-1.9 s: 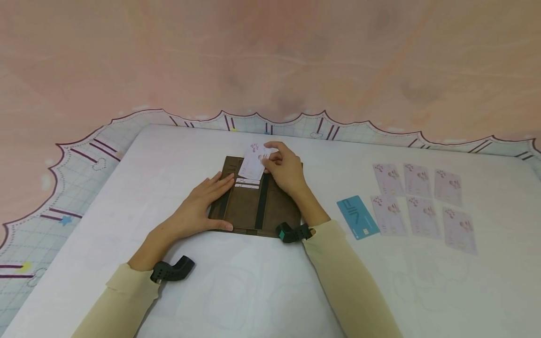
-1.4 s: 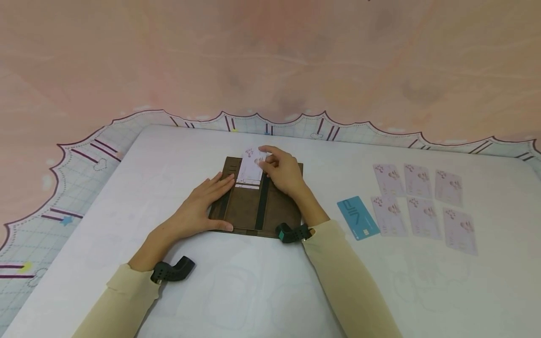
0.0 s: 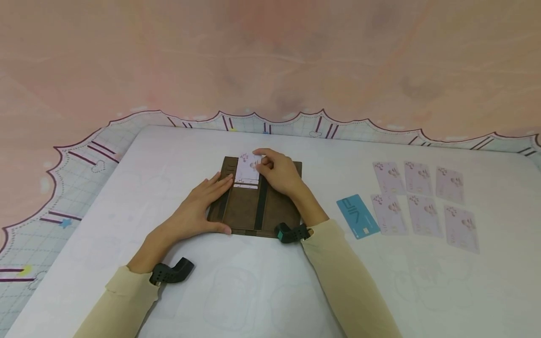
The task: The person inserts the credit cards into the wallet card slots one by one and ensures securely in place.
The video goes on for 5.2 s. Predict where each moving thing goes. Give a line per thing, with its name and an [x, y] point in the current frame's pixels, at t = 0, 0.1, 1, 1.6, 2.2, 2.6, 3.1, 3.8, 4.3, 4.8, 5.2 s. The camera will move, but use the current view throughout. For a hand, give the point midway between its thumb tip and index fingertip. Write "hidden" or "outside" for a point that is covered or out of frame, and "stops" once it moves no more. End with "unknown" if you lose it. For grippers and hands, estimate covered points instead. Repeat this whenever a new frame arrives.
pale pink floral card: [249, 168] [248, 170] [248, 173] [247, 174] [247, 176] stops
right hand: [249, 159] [249, 160] [249, 165] [249, 167] [247, 169] stops

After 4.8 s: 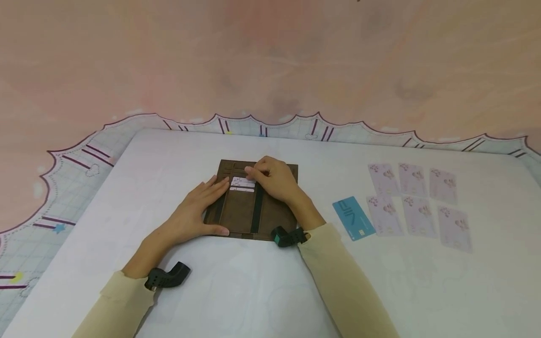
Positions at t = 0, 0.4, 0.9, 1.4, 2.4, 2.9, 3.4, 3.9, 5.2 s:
pale pink floral card: [384, 179] [384, 179] [384, 179] [384, 179] [384, 179] [384, 179] [383, 179] [384, 177] [369, 157]
right hand: [242, 174] [242, 173] [249, 162] [322, 168] [378, 177] [379, 179] [377, 179] [372, 176] [369, 144]

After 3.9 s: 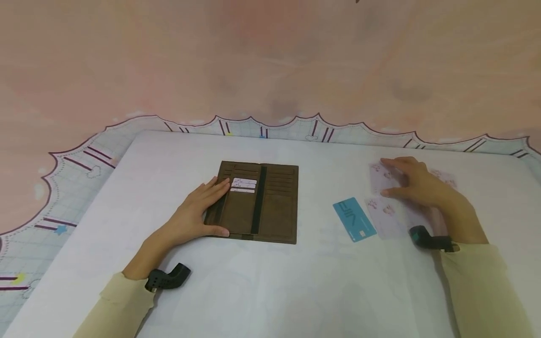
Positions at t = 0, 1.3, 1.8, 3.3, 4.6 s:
pale pink floral card: [385, 177] [370, 158] [327, 147] [257, 154] [247, 166]
right hand: [373, 177] [370, 145] [330, 136] [259, 146] [248, 156]

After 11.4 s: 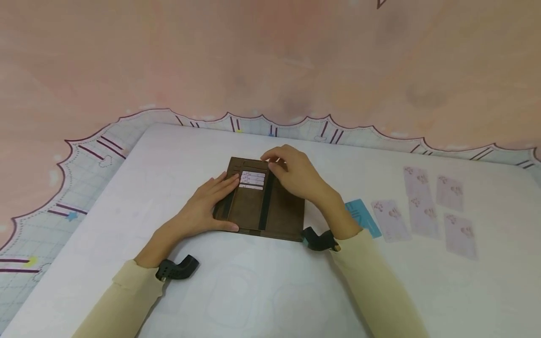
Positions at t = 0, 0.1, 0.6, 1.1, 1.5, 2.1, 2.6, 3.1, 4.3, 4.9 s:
pale pink floral card: [391, 220] [391, 220] [391, 220] [391, 220] [391, 220] [389, 221] [394, 218] [396, 212] [365, 175] [317, 157]
right hand: [260, 163] [268, 162] [321, 172] [371, 194] [384, 211] [380, 220] [382, 220] [383, 210] [367, 159] [323, 147]

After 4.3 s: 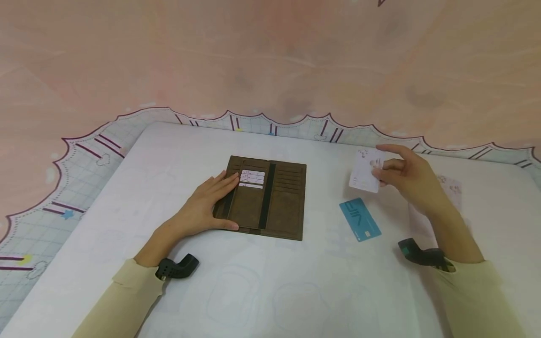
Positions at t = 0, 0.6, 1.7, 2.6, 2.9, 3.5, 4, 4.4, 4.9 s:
pale pink floral card: [367, 171] [319, 154] [269, 136] [263, 151] [260, 154] [257, 158] stops
right hand: [368, 157] [323, 145] [276, 130] [267, 145] [266, 147] [261, 149] stops

